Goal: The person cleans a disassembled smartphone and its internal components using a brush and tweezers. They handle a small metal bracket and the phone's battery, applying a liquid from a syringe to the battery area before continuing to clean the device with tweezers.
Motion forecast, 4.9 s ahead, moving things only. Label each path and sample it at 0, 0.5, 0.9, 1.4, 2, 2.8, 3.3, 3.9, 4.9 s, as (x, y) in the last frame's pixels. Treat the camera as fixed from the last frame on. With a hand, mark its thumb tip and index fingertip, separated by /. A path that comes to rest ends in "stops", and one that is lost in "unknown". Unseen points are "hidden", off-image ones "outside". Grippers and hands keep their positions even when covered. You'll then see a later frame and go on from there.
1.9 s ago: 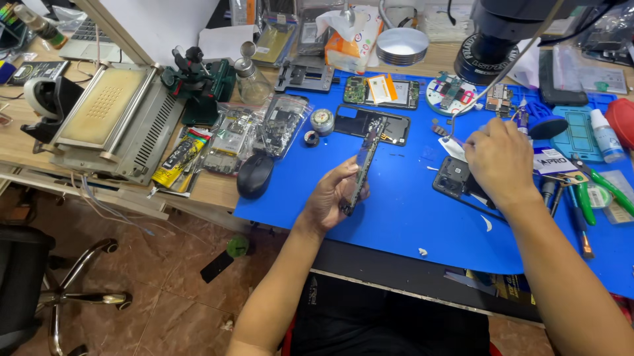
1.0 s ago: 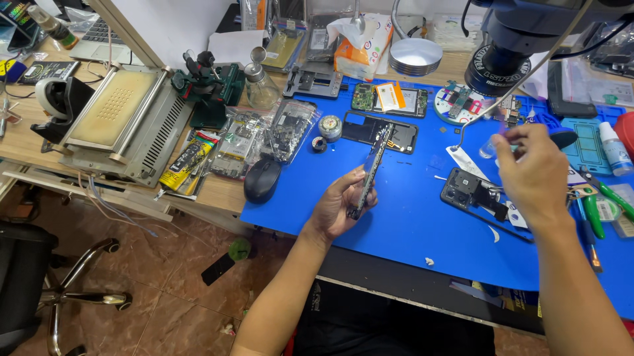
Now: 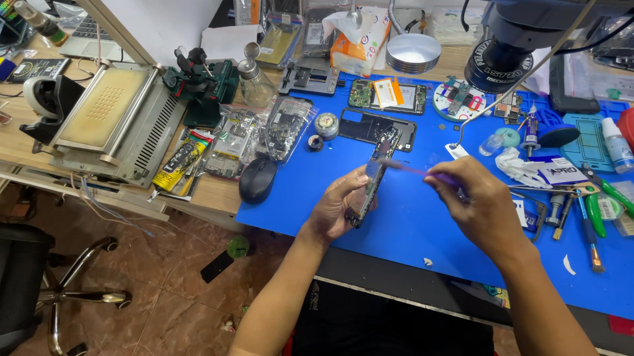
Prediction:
purple toothbrush: (428, 174) (429, 179) (432, 174) (432, 174) (420, 195) (414, 196) (441, 182) (421, 188) (424, 193)
left hand: (368, 179)/(382, 164) (373, 179)/(396, 168) (370, 181)/(385, 166) (370, 180)/(385, 167) (371, 181)/(387, 169) (361, 169)/(366, 144) (384, 186)/(377, 149) (385, 187)/(379, 154) (387, 192)/(385, 158)
right hand: (429, 185)/(430, 173) (432, 190)/(432, 179) (435, 186)/(436, 174) (433, 184)/(434, 174) (422, 203)/(422, 197) (405, 211)/(409, 192) (442, 194)/(441, 180) (426, 201)/(421, 188) (428, 203)/(423, 195)

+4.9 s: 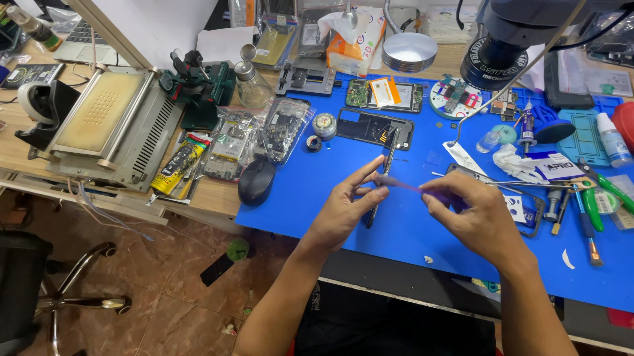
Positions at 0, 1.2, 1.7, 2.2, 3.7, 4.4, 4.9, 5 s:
opened smartphone with exposed battery: (382, 178) (385, 179) (382, 177) (381, 178) (380, 176) (359, 161) stops
purple toothbrush: (422, 191) (423, 194) (419, 193) (418, 194) (416, 187) (435, 180) (412, 208) (412, 208)
left hand: (385, 191)/(382, 157) (385, 194)/(385, 160) (382, 192)/(384, 160) (382, 189)/(382, 158) (382, 191)/(381, 156) (375, 176)/(344, 143) (380, 178)/(342, 142) (380, 178)/(343, 141)
right hand: (426, 200)/(420, 193) (427, 201)/(419, 195) (422, 202)/(415, 195) (422, 203)/(414, 196) (423, 192)/(414, 187) (436, 183)/(435, 180) (411, 209)/(409, 203) (410, 208)/(409, 204)

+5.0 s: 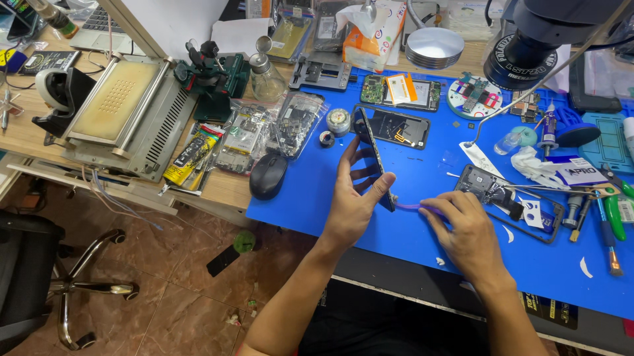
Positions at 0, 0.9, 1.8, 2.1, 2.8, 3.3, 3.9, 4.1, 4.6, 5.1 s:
opened smartphone with exposed battery: (375, 160) (396, 164) (376, 164) (389, 170) stops
purple toothbrush: (426, 208) (448, 215) stops
metal tweezers: (567, 192) (567, 192) (630, 175) (574, 189) (444, 200) (435, 202) stops
left hand: (397, 177)/(358, 137) (401, 193)/(390, 155) (384, 176)/(382, 156) (396, 180)/(393, 161) (402, 180)/(378, 149) stops
right hand: (424, 208)/(423, 204) (390, 219)/(403, 189) (605, 168)/(610, 163) (545, 184)/(576, 176) (416, 181)/(432, 183) (411, 185)/(421, 182) stops

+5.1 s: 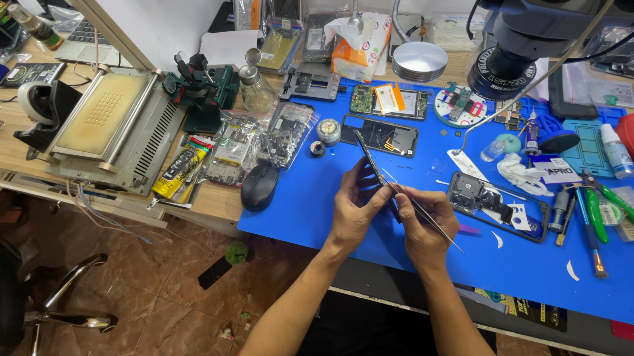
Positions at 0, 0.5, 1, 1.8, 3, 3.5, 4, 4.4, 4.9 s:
opened smartphone with exposed battery: (379, 176) (379, 175) (380, 175) (381, 176) (382, 174) (381, 174) (382, 174) (353, 164) (336, 198)
metal tweezers: (425, 212) (425, 210) (425, 210) (427, 212) (428, 206) (428, 207) (430, 206) (565, 237) (536, 214)
left hand: (394, 191)/(368, 156) (395, 191)/(368, 155) (396, 191)/(368, 155) (396, 193)/(370, 157) (396, 188)/(373, 159) (396, 186)/(373, 158) (396, 187)/(374, 158) (352, 171)/(354, 149) (346, 193)/(340, 184)
right hand: (400, 195)/(408, 193) (402, 194)/(411, 192) (401, 194)/(411, 191) (402, 193)/(412, 191) (404, 187)/(414, 183) (405, 187)/(414, 183) (405, 189)/(414, 184) (577, 224)/(539, 209) (523, 216)/(527, 201)

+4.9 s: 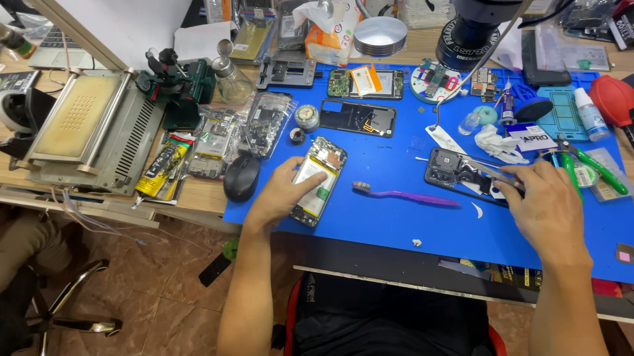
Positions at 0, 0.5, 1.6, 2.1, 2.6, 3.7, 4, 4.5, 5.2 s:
purple toothbrush: (406, 196) (406, 196) (406, 196) (406, 196) (406, 196) (404, 162) (423, 148) (418, 172) (417, 187)
metal tweezers: (510, 181) (513, 195) stops
small gold and black metal brackets: (371, 127) (371, 127) (392, 128) (380, 150) (374, 156) (382, 158) (393, 153) (376, 146) (377, 149)
left hand: (324, 176)/(318, 167) (324, 180)/(302, 157) (315, 162)/(318, 154) (370, 150)/(376, 146) (366, 148)/(375, 146) (357, 142)/(392, 133) (389, 158)/(397, 152) (375, 148)/(381, 146) (374, 150)/(380, 149)
right hand: (500, 185)/(504, 170) (391, 154)/(390, 149) (384, 128)/(378, 139) (384, 150)/(384, 156) (406, 158)/(408, 155) (391, 170)/(399, 169) (399, 160)/(403, 165) (430, 182)/(424, 169) (426, 203)/(420, 194)

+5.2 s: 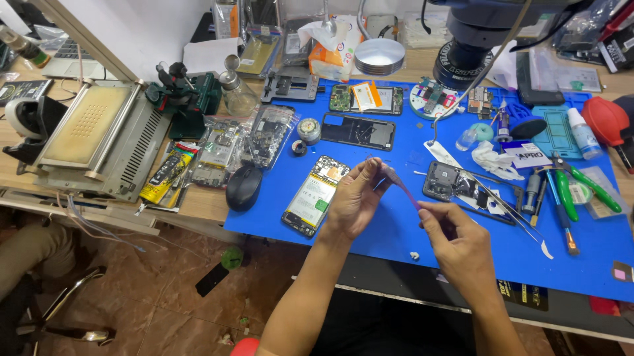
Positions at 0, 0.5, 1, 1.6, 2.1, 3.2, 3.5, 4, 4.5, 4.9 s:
purple toothbrush: (413, 201) (406, 195) (410, 197) (410, 199) (422, 199) (435, 178) (420, 178) (446, 166) (436, 175) (424, 186)
small gold and black metal brackets: (375, 163) (377, 164) (371, 162) (368, 161) (357, 158) (377, 162) (398, 180) (408, 174) (402, 171) (383, 169)
left hand: (373, 164)/(378, 163) (376, 164)/(385, 163) (367, 162)/(374, 159) (364, 163)/(370, 159) (359, 161)/(367, 158) (373, 165)/(378, 162) (395, 181)/(396, 177) (379, 175)/(391, 169) (394, 173)/(399, 166) (375, 169)/(382, 165)
right hand: (422, 217)/(417, 207) (412, 204)/(408, 196) (419, 210)/(415, 202) (418, 212)/(414, 206) (431, 216)/(425, 208) (431, 195)/(429, 182) (407, 184)/(410, 172) (419, 176)/(416, 177) (404, 175)/(403, 177) (430, 195)/(423, 181)

